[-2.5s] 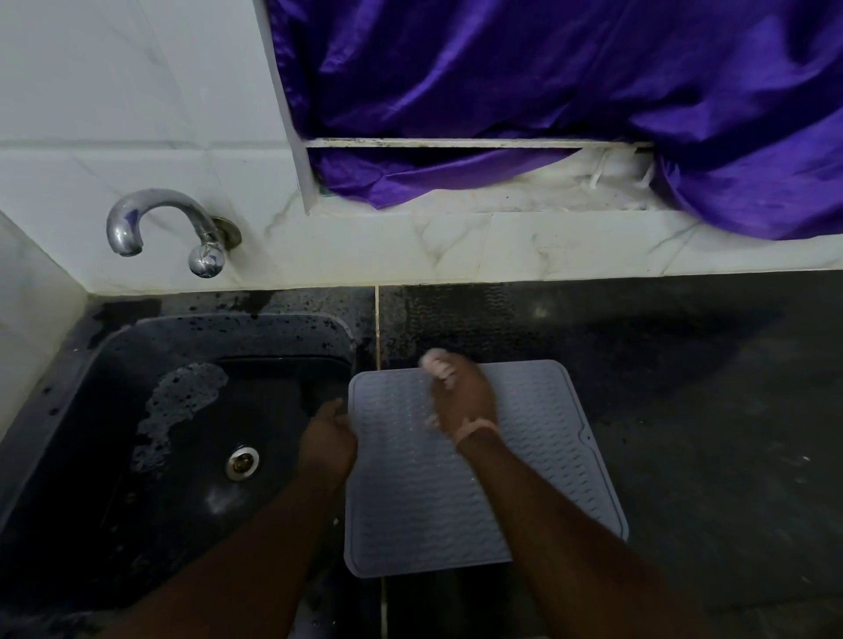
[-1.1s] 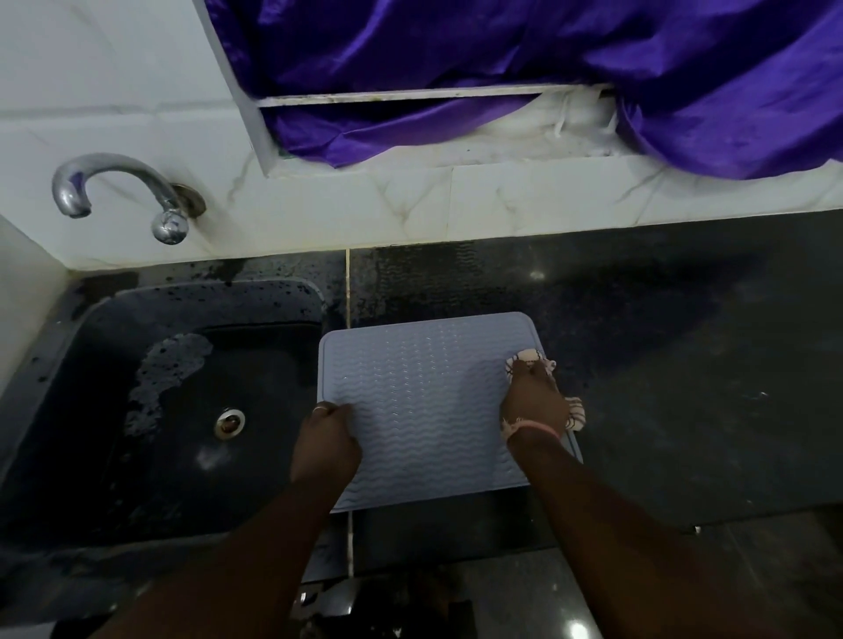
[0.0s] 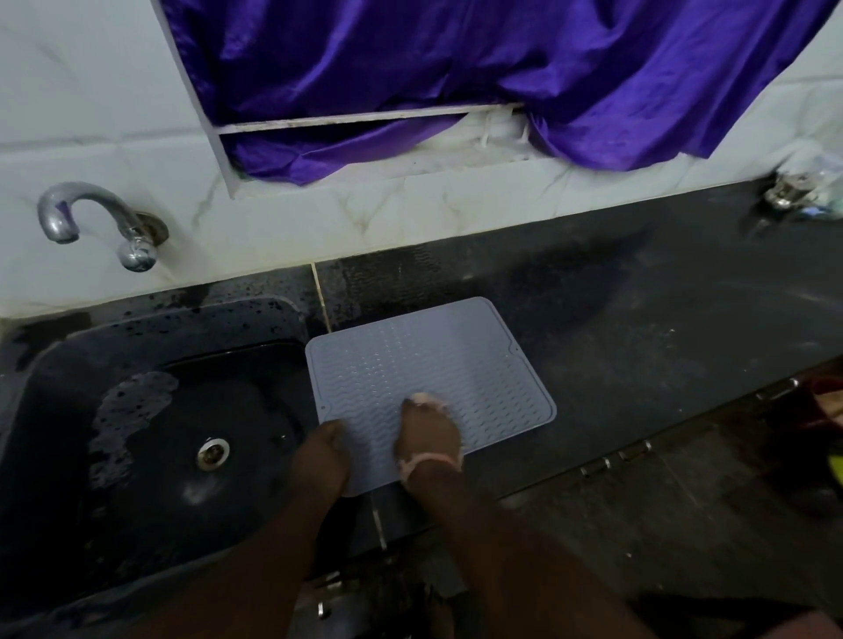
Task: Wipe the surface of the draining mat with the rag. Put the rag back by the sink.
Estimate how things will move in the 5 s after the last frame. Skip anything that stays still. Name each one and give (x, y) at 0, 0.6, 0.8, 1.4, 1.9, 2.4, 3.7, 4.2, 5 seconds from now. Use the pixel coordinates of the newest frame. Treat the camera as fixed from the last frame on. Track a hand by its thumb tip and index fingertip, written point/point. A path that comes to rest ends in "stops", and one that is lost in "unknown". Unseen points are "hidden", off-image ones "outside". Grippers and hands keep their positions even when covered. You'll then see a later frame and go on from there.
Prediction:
gray silicone draining mat: (424, 387) (425, 388) (426, 389) (431, 366) stops
pink plaid rag: (425, 407) (484, 376) (389, 424) (457, 335) (276, 410) (265, 421) (73, 407) (42, 391) (23, 323)
left hand: (337, 448)/(341, 427) (329, 459)/(333, 434) (325, 450)/(339, 449) (312, 419)/(327, 421) (268, 410)/(311, 408) (250, 403)/(282, 404) (60, 395)/(59, 401) (35, 383)/(58, 381) outside/(12, 350)
right hand: (407, 426)/(407, 413) (470, 391)/(470, 379) (361, 433)/(366, 419) (450, 348)/(452, 340) (273, 413)/(265, 408) (272, 403)/(253, 373) (77, 370)/(30, 375) (36, 389)/(40, 387) (53, 307)/(51, 292)

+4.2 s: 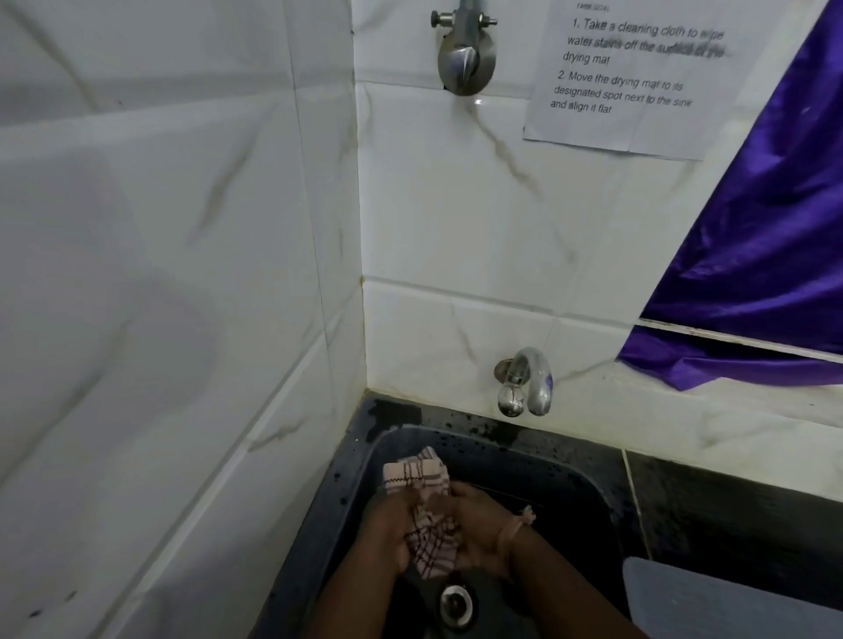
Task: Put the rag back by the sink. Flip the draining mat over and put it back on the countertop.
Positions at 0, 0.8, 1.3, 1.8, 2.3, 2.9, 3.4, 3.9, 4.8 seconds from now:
gray silicone draining mat: (744, 617) (744, 617) (744, 617) (744, 617) (744, 617) outside outside outside (763, 574)
pink plaid rag: (424, 507) (387, 407) (396, 402) (395, 411) stops
left hand: (422, 496)/(434, 502) (366, 397)/(368, 420) (391, 408)/(390, 405) (464, 451)/(460, 449) (648, 587)/(629, 550) outside outside (742, 625)/(745, 637) (736, 496)/(725, 501)
right hand: (428, 508)/(423, 501) (412, 401)/(413, 387) (396, 446)/(390, 406) (466, 448)/(464, 437) (704, 598)/(697, 584) outside outside outside outside

